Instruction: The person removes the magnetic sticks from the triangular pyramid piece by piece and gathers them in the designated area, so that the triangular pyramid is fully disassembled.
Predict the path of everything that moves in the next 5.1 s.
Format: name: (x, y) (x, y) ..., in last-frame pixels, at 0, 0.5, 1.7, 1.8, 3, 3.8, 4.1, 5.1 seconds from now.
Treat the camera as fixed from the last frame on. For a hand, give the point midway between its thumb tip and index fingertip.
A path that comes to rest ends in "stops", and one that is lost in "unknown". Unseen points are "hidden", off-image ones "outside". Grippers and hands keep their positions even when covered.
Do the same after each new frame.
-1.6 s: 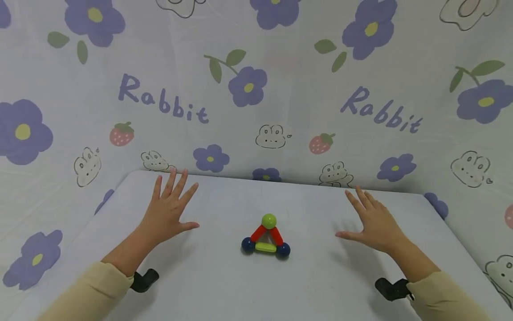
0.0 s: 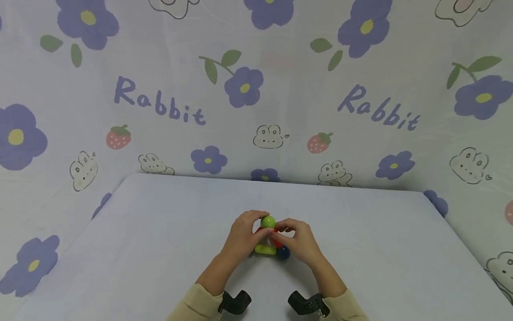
green magnetic ball: (268, 223) (246, 219) (239, 242) stops
red magnetic stick: (252, 237) (249, 238) (252, 253) (252, 253) (252, 254) (249, 256) (249, 263) (249, 264)
red magnetic stick: hidden (256, 223) (254, 236) stops
dark blue magnetic ball: (250, 252) (252, 256) (267, 262) stops
yellow-green magnetic stick: hidden (257, 239) (267, 244) (267, 244) hidden hidden (267, 243) (267, 243)
magnetic stick and ball assembly: (271, 243) (273, 243) (281, 246) (281, 246) (294, 247) (285, 244) (283, 244) (280, 252)
left hand: (273, 215) (254, 213) (246, 233) stops
right hand: (276, 224) (289, 223) (317, 240) (317, 241) (253, 235) (247, 247) (247, 254) (251, 231)

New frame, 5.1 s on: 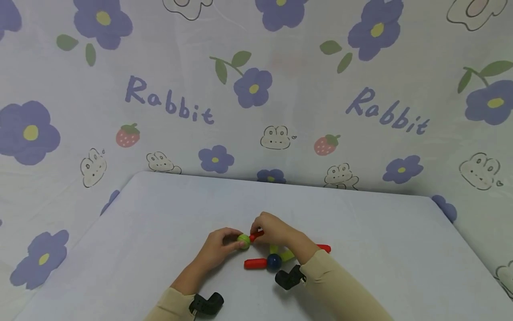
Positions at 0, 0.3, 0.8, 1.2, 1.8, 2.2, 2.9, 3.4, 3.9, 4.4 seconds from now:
green magnetic ball: (244, 241) (244, 242) (244, 242) (244, 242) (230, 219) (225, 208) (223, 202) (221, 207) stops
magnetic stick and ball assembly: (285, 253) (285, 253) (282, 250) (282, 251) (285, 241) stops
left hand: (250, 232) (251, 233) (250, 233) (250, 232) (237, 213) (233, 202) (230, 198) (228, 211) (252, 241) (258, 248)
right hand: (257, 231) (257, 227) (257, 223) (259, 223) (268, 247) (271, 249) stops

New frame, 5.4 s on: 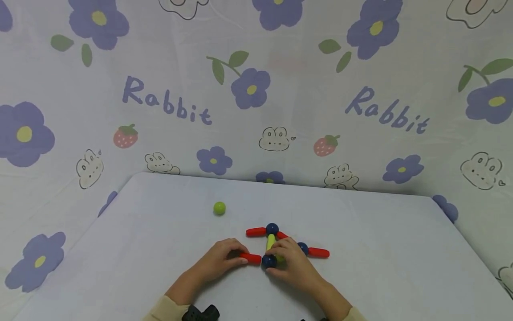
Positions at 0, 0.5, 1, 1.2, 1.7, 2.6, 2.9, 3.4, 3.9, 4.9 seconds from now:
red magnetic stick: (250, 259) (227, 244) (203, 230) (195, 223) (192, 213) stops
red magnetic stick: (256, 232) (264, 229) (264, 228) (264, 228) (264, 228) (260, 238) (258, 246) (255, 253) (262, 262) (264, 265)
dark blue magnetic ball: (269, 260) (276, 257) (276, 257) (276, 258) (277, 258) (277, 268) (279, 276) (284, 288) (316, 284) (321, 268)
yellow-green magnetic stick: (271, 243) (279, 239) (279, 240) (279, 240) (279, 240) (277, 248) (276, 256) (278, 268) (297, 272) (302, 267)
magnetic stick and ball assembly: (284, 243) (291, 241) (292, 242) (292, 241) (292, 241) (290, 247) (289, 253) (290, 263) (302, 261) (301, 253)
left hand: (251, 246) (233, 236) (211, 225) (203, 218) (199, 209) (240, 234) (255, 242) (257, 247) (262, 254) (265, 257)
right hand: (270, 253) (276, 249) (277, 250) (277, 250) (277, 250) (277, 258) (277, 265) (281, 277) (309, 273) (309, 255)

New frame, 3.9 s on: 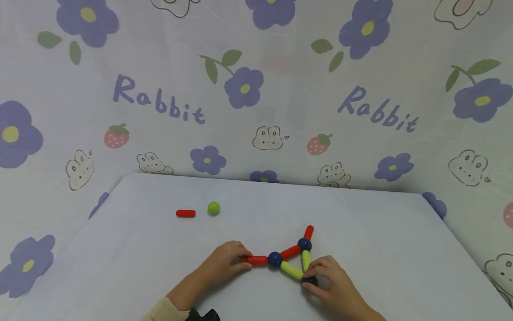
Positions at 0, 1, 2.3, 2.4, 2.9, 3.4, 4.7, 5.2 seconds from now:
red magnetic stick: (256, 260) (259, 264) (259, 263) (259, 263) (239, 252) (234, 250) (183, 221) (183, 221)
dark blue magnetic ball: (310, 282) (315, 266) hidden hidden hidden hidden hidden hidden
yellow-green magnetic stick: (292, 270) (296, 265) (291, 264) (291, 264) (297, 262) (298, 262) (299, 260) (302, 261)
magnetic stick and ball assembly: (296, 259) (295, 251) (290, 251) (290, 251) (295, 248) (294, 248) (296, 245) (299, 248)
left hand: (257, 253) (259, 256) (260, 255) (260, 255) (243, 245) (236, 242) (189, 216) (185, 212)
right hand: (303, 271) (303, 253) (277, 253) (277, 253) (283, 251) (282, 251) (283, 250) (299, 240)

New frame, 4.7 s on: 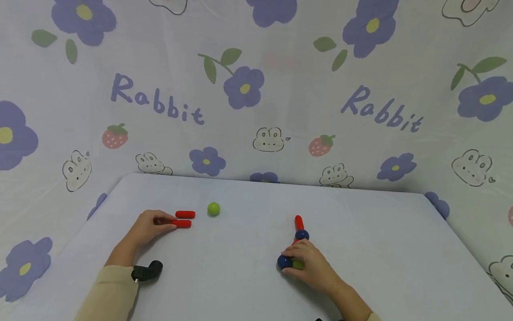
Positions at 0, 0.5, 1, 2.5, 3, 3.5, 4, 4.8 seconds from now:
dark blue magnetic ball: hidden hidden (322, 268) (268, 259) (262, 262) (261, 261) (257, 257) (256, 259)
yellow-green magnetic stick: (300, 264) (303, 265) (304, 265) (273, 243) (269, 246) (270, 246) (268, 243) (271, 249)
magnetic stick and ball assembly: (297, 249) (300, 251) (302, 252) (283, 246) (279, 247) (280, 247) (281, 244) (299, 245)
left hand: (188, 217) (184, 214) (182, 216) (266, 249) (268, 253) (267, 251) stops
right hand: (284, 253) (300, 243) (316, 246) (279, 250) (275, 253) (276, 254) (277, 260) (304, 263)

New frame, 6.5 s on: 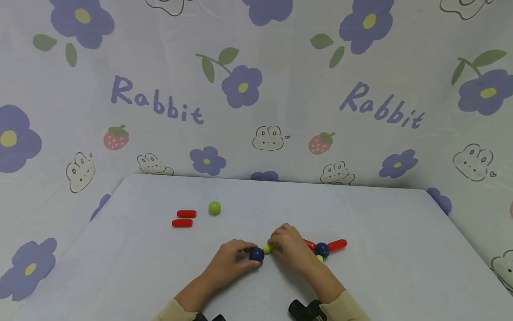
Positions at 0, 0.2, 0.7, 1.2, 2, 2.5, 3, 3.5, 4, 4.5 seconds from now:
dark blue magnetic ball: (256, 254) (245, 242) (229, 229) (235, 214) (237, 209) stops
yellow-green magnetic stick: (272, 247) (271, 250) (275, 251) (276, 252) (275, 252) (275, 252) (270, 259) (265, 258) (260, 263) (259, 263)
magnetic stick and ball assembly: (310, 246) (312, 246) (308, 247) (305, 246) (305, 246) (305, 247) (299, 251) (297, 254) (293, 262) (293, 262)
left hand: (263, 245) (252, 234) (238, 222) (243, 207) (244, 203) (242, 208) (272, 248) (268, 250) (263, 255) (263, 254)
right hand: (273, 239) (274, 243) (284, 237) (290, 234) (289, 235) (289, 235) (284, 240) (282, 246) (278, 254) (277, 256)

